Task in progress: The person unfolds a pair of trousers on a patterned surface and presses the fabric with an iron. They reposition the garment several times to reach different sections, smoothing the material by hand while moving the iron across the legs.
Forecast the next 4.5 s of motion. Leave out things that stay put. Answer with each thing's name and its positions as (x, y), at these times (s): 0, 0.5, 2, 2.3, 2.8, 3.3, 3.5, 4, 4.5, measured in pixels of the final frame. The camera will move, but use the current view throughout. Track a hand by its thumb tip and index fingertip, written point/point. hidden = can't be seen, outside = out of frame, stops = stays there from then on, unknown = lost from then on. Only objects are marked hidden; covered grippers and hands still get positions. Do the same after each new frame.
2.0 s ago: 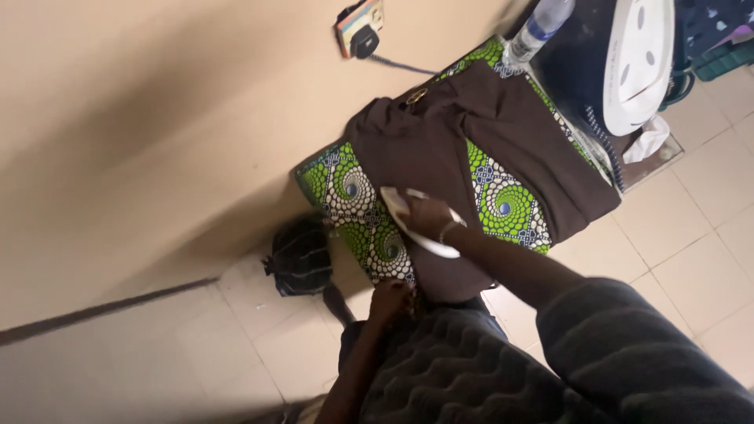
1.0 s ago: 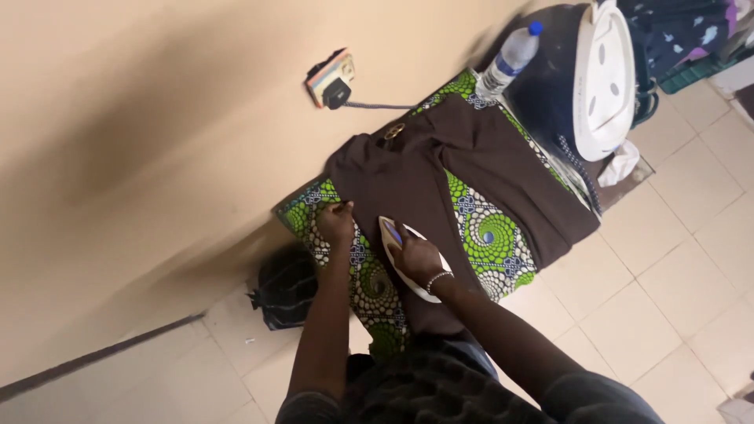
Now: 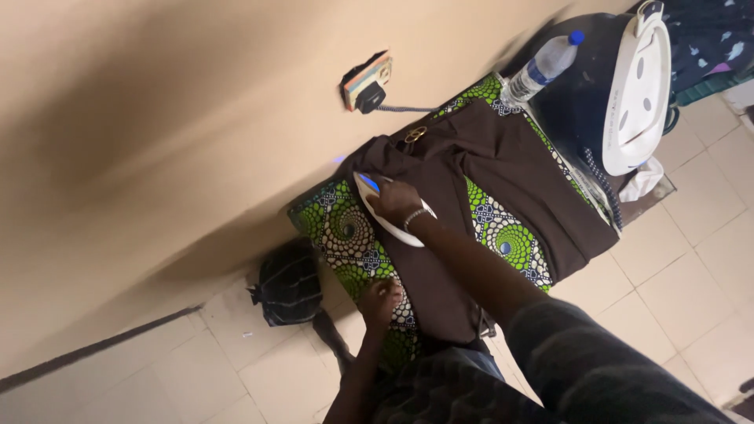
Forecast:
white and blue clothes iron: (392, 208) (390, 210) (432, 290) (422, 275) (404, 237) (448, 299) (455, 314) (449, 306) (438, 307)
left hand: (393, 281)/(395, 281) (415, 307)/(412, 304) (381, 279)/(378, 275) (387, 293)/(385, 290) (420, 324)/(414, 318) (412, 315)/(410, 311) (410, 319)/(406, 314) (399, 312)/(399, 311) (389, 288)/(383, 285)
right hand: (370, 199)/(376, 179) (370, 199)/(373, 177) (409, 278)/(422, 247) (401, 264)/(414, 235) (381, 221)/(395, 200) (421, 284)/(431, 254) (431, 302)/(441, 271) (427, 289)/(443, 262) (415, 295)/(430, 267)

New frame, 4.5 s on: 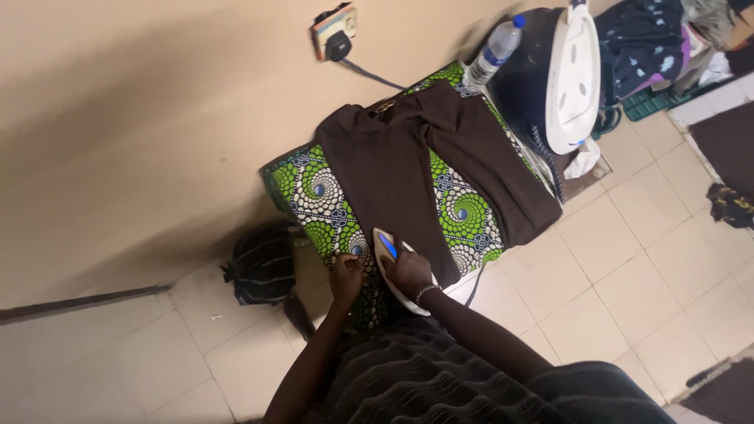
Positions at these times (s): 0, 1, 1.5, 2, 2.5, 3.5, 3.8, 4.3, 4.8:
white and blue clothes iron: (404, 271) (407, 255) (396, 228) (385, 209) (377, 229) (386, 225) (425, 262) (414, 191) (416, 234)
left hand: (360, 260)/(355, 259) (373, 279)/(366, 275) (369, 285)/(359, 263) (373, 271)/(361, 249) (372, 270)/(369, 269) (369, 275)/(369, 275) (374, 247)/(369, 237) (381, 247)/(370, 216) (376, 250)/(368, 218)
right hand: (382, 259)/(398, 234) (379, 241)/(392, 220) (373, 212)/(388, 192) (363, 204)/(369, 182) (357, 217)/(370, 192) (365, 215)/(373, 189) (403, 247)/(419, 224) (399, 171)/(422, 157) (399, 216)/(415, 198)

